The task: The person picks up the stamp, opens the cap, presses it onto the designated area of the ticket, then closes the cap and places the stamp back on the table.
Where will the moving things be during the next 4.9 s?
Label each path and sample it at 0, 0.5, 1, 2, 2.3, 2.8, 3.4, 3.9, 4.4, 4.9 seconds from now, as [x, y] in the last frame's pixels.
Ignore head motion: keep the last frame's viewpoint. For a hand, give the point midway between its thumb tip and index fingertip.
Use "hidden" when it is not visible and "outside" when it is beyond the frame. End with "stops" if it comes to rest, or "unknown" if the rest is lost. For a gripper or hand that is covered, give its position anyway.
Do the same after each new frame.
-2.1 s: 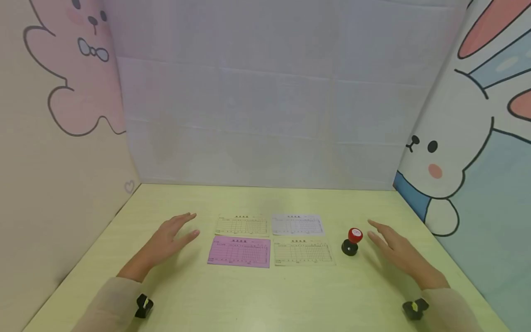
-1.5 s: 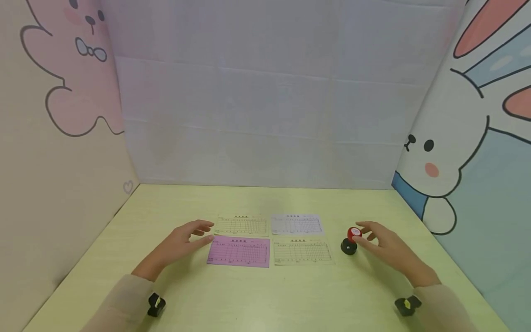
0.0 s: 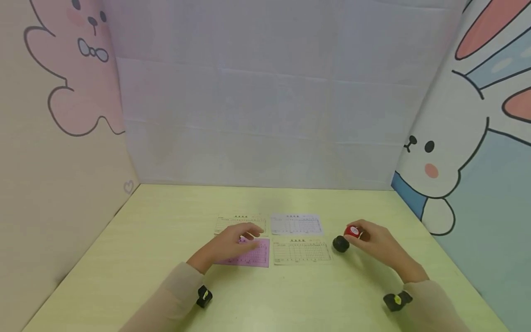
red-handled stamp: [347, 237] [334, 237] [322, 237] [300, 236] [299, 236] [299, 236] [300, 234] [298, 236] [301, 232] [319, 228]
round black stamp cap: [339, 246] [322, 240] [308, 237] [285, 236] [284, 235] [285, 235] [284, 234] [283, 235] [275, 227] [257, 220]
left hand: [260, 239] [272, 238] [278, 235] [289, 235] [288, 236] [288, 235] [288, 234] [287, 235] [277, 228] [259, 222]
right hand: [345, 234] [337, 237] [327, 238] [305, 238] [304, 239] [305, 239] [305, 237] [303, 238] [308, 235] [324, 232]

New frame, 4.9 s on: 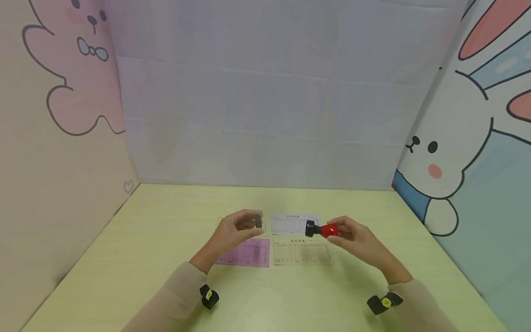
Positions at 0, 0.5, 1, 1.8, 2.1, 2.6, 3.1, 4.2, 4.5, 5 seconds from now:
red-handled stamp: [321, 230] [322, 230] [326, 229] [340, 226] [350, 225] [363, 227] [369, 228] [370, 228] [365, 229] [355, 229]
round black stamp cap: [258, 221] [261, 220] [268, 224] [298, 230] [310, 234] [328, 244] [340, 250] [344, 253] stops
left hand: [260, 223] [263, 220] [269, 224] [300, 230] [310, 234] [329, 244] [341, 252] [342, 252] [335, 246] [297, 225]
right hand: [327, 233] [327, 232] [331, 231] [343, 224] [352, 222] [366, 222] [372, 224] [372, 224] [367, 224] [357, 226]

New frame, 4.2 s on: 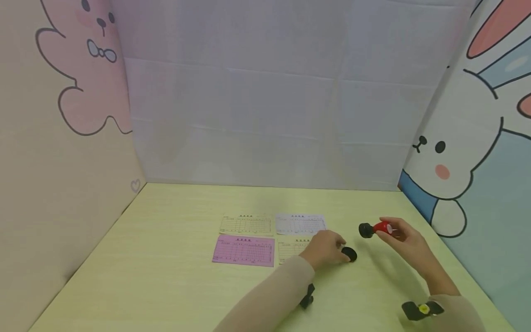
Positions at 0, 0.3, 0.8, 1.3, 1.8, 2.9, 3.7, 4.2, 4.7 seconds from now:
red-handled stamp: [375, 229] [370, 229] [360, 229] [354, 231] [350, 232] [327, 226] [290, 215] [278, 217] [267, 217]
left hand: [347, 253] [340, 246] [302, 225] [257, 214] [228, 216] [225, 218] unknown
right hand: [378, 224] [373, 225] [362, 226] [357, 224] [352, 228] [328, 224] [289, 213] [274, 212] [261, 211]

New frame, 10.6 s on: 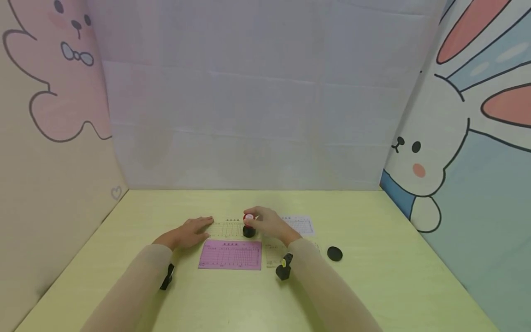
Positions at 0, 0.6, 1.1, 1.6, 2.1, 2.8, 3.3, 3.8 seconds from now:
red-handled stamp: [249, 225] [249, 225] [252, 221] [264, 220] [279, 220] [297, 215] [307, 215] [312, 214]
right hand: [243, 217] [242, 217] [248, 212] [259, 210] [276, 210] [293, 207] [305, 206] [310, 206]

